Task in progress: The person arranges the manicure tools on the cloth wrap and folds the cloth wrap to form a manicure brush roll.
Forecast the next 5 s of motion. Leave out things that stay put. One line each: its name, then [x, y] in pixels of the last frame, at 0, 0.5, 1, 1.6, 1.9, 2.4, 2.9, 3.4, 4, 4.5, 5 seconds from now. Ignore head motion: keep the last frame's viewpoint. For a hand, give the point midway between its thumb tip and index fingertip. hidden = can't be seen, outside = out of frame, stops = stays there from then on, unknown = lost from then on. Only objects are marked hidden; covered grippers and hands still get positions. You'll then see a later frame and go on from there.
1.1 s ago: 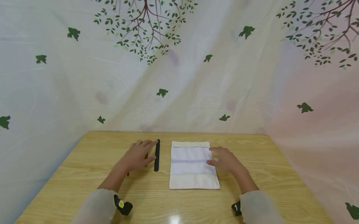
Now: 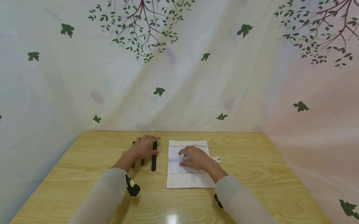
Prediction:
black nail file: [154, 156] [154, 156] [154, 156] [154, 156] [154, 156] [154, 155] [155, 152] [159, 147] [165, 139] [168, 141] [171, 142]
left hand: [160, 145] [159, 142] [157, 143] [158, 143] [158, 143] [158, 144] [160, 137] [162, 129] [162, 122] [165, 125] [170, 128]

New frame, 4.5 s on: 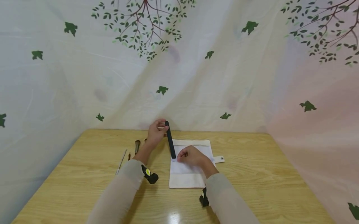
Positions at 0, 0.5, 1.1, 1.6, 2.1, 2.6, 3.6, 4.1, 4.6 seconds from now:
black nail file: [171, 140] [173, 142] [174, 149] [175, 154] [174, 156] [175, 155] [175, 158] stops
left hand: [168, 124] [173, 127] [174, 134] [175, 139] [175, 141] [174, 140] [175, 145] stops

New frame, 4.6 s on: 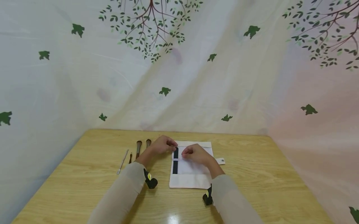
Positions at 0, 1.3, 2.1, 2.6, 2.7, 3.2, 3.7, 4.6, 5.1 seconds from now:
brush with reddish-brown handle: [149, 143] [149, 143] [149, 143] [149, 143] [149, 143] [154, 148] [151, 146] [152, 141] [156, 143]
left hand: [177, 147] [172, 142] [158, 137] [151, 138] [150, 138] [153, 145] [153, 143] [160, 144] [162, 143]
right hand: [183, 156] [188, 161] stops

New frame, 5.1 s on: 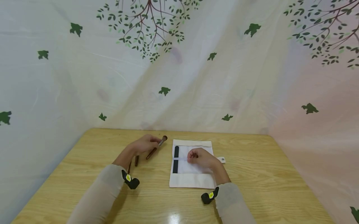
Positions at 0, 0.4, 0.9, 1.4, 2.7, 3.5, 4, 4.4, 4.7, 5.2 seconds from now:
brush with reddish-brown handle: [156, 147] [167, 144] [180, 142] [182, 144] [184, 153] [185, 159] [185, 161] [185, 162] stops
left hand: [162, 143] [169, 139] [179, 134] [182, 135] [187, 144] [186, 147] [187, 149] [186, 151] [186, 152] [186, 154]

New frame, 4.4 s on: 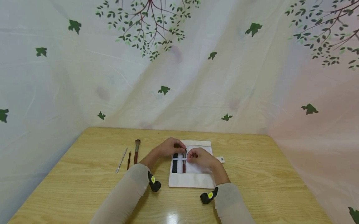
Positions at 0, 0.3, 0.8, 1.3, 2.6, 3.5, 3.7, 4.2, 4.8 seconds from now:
left hand: [185, 150] [185, 151] [185, 153] [185, 154] [185, 154] [181, 147] [174, 144] [153, 139] [138, 142]

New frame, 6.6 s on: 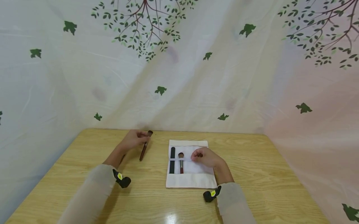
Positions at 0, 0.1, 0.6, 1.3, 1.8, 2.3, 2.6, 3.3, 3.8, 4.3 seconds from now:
brush with reddish-brown handle: [146, 146] [149, 144] [164, 139] [184, 142] [186, 145] [188, 150] [188, 151] [189, 155] [189, 159] [189, 160]
left hand: [150, 137] [153, 136] [165, 131] [184, 136] [187, 139] [188, 139] [190, 141] [191, 146] [192, 150] [191, 151]

